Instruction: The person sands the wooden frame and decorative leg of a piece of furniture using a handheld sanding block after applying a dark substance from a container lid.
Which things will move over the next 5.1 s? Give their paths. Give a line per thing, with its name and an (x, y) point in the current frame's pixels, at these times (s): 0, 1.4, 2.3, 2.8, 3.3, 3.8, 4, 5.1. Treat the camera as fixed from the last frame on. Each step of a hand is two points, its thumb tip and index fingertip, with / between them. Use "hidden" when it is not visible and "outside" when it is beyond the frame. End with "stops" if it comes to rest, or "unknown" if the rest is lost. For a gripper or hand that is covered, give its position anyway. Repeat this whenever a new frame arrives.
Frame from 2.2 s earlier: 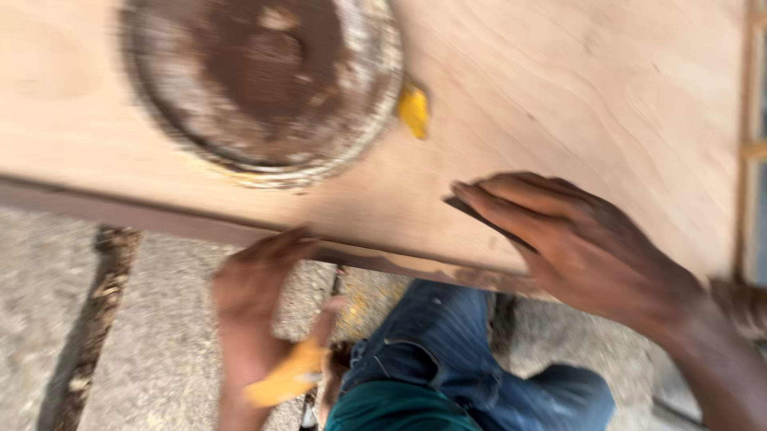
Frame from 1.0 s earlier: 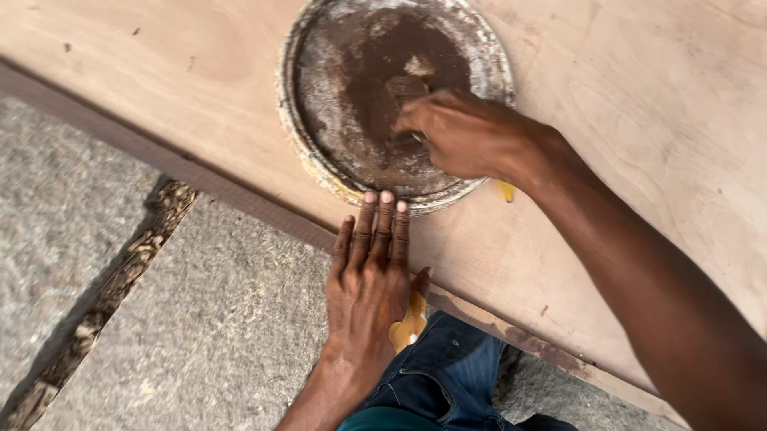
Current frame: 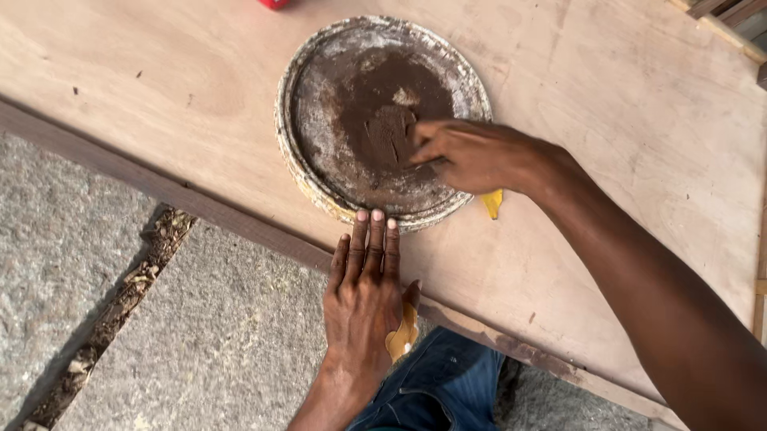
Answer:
flat dark metal putty scraper: (429, 163) (419, 173) (399, 130) (413, 164) (714, 428) outside outside outside
left hand: (416, 281)/(389, 226) (419, 275)/(391, 222) (418, 278)/(389, 225) (413, 279)/(387, 222) (422, 262)/(418, 205) outside outside outside
right hand: (468, 172)/(425, 169) (465, 164)/(413, 171) (441, 149)/(399, 140) (452, 168)/(407, 156) outside/(697, 425) outside outside outside

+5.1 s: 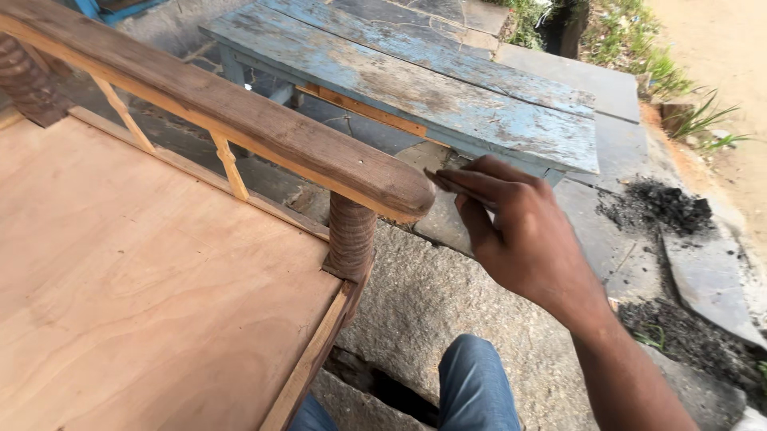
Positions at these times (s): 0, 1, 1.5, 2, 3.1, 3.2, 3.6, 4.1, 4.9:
flat dark metal putty scraper: (461, 189) (408, 169) (396, 191) (421, 179) hidden hidden hidden outside (387, 222)
right hand: (475, 203)/(449, 176) (437, 167)/(383, 176) (424, 130)/(381, 170) (432, 148)/(399, 153) unknown

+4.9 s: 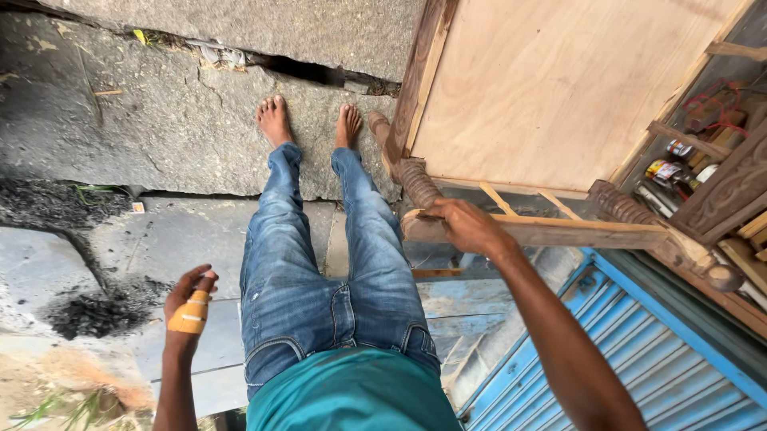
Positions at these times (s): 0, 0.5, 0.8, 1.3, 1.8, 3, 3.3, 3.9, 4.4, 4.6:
flat dark metal putty scraper: (431, 218) (438, 214) (437, 216) (428, 225) (441, 207) (444, 211) (450, 214) (456, 214) (450, 213) (448, 210)
left hand: (212, 279)/(210, 269) (252, 286)/(247, 277) (265, 303)/(258, 295) (273, 314)/(264, 304) (285, 329)/(276, 320) (309, 320)/(296, 312) (307, 319)/(294, 310) stops
right hand: (455, 224)/(424, 210) (458, 219)/(429, 208) (443, 223)/(420, 215) (441, 221)/(412, 224) (452, 210)/(424, 218) (459, 214)/(442, 205) (472, 221)/(449, 211) (468, 217)/(451, 211) (473, 218)/(446, 206) (465, 218)/(446, 207)

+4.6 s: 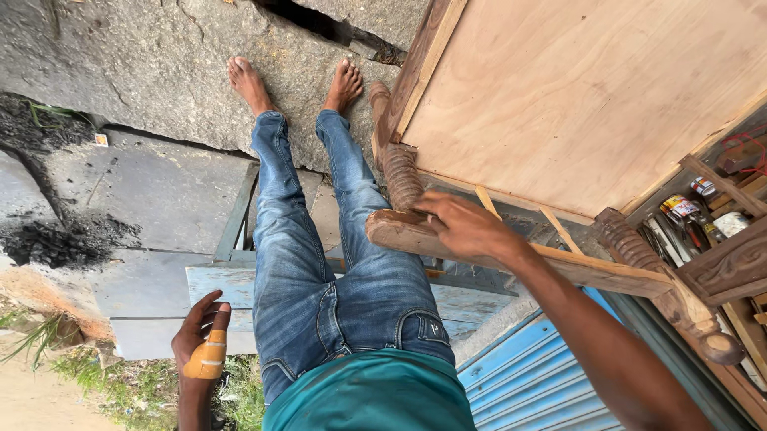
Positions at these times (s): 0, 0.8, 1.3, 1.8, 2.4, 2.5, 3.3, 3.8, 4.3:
flat dark metal putty scraper: (417, 215) (424, 214) (341, 208) (438, 225) (402, 267) (400, 265) (409, 259) (381, 254) (361, 229)
left hand: (228, 305)/(219, 291) (234, 312)/(225, 299) (230, 330)/(221, 317) (226, 338)/(218, 325) (79, 322)/(67, 301) (53, 313)/(40, 291) (3, 293)/outside (6, 290)/outside (2, 313)/outside
right hand: (435, 230)/(416, 211) (436, 210)/(436, 199) (357, 205)/(335, 217) (452, 229)/(421, 222) (393, 275)/(413, 251) (387, 285)/(405, 259) (397, 277)/(415, 253) (378, 264)/(389, 244) (364, 243)/(361, 219)

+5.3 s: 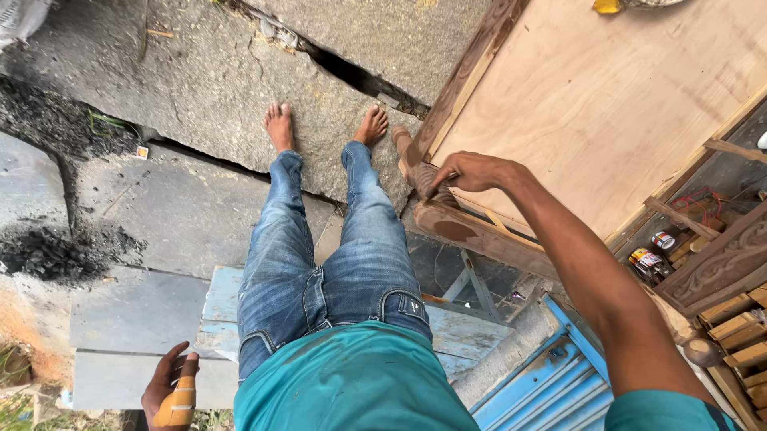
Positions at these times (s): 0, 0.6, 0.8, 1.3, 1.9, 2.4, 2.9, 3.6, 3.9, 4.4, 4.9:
flat dark metal putty scraper: (434, 192) (431, 191) (447, 191) (474, 208) (425, 342) (398, 411) outside (407, 408) (430, 417) (515, 412) (669, 421)
left hand: (195, 360)/(183, 349) (245, 367)/(232, 355) (244, 371)/(230, 360) (230, 342)/(216, 329) outside outside outside (294, 267)/(319, 223) (438, 294)/(455, 264) (567, 369)/(579, 351) (640, 346)/(647, 329)
right hand: (456, 187)/(427, 193) (448, 190)/(422, 200) (457, 194)/(437, 203) (485, 215)/(459, 210) (422, 345)/(428, 328) (391, 415)/(404, 399) outside (411, 420)/(415, 406) (436, 426)/(439, 413) (517, 423)/(518, 411) (664, 427)/(667, 424)

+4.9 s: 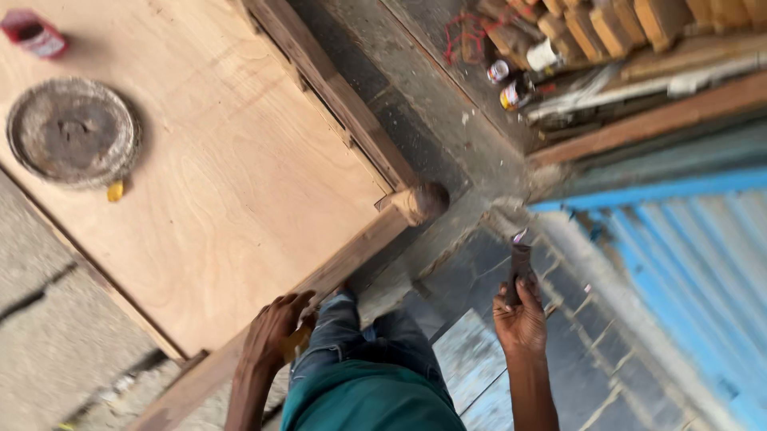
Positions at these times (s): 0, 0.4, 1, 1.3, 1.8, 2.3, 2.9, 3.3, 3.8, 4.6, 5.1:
flat dark metal putty scraper: (519, 271) (467, 90) (429, 123) (384, 181) (360, 192) (357, 192) (361, 195) (367, 195) (369, 198) (374, 192) (324, 116)
left hand: (311, 315)/(311, 289) (363, 228)/(358, 222) (396, 233)/(395, 217) (406, 239)/(398, 237) (405, 231)/(404, 244) (406, 233)/(406, 245) (406, 234)/(406, 246) (406, 234)/(405, 246) (407, 233)/(406, 244) (408, 234)/(406, 245) (391, 182)/(381, 195)
right hand: (519, 283)/(526, 272) (452, 112)/(448, 100) (440, 138)/(434, 136) (398, 184)/(385, 181) (368, 196)/(361, 195) (375, 192)/(371, 190) (378, 195)/(371, 199) (378, 196)/(371, 199) (377, 194)/(369, 200) (387, 193)/(378, 196) (343, 128)/(336, 127)

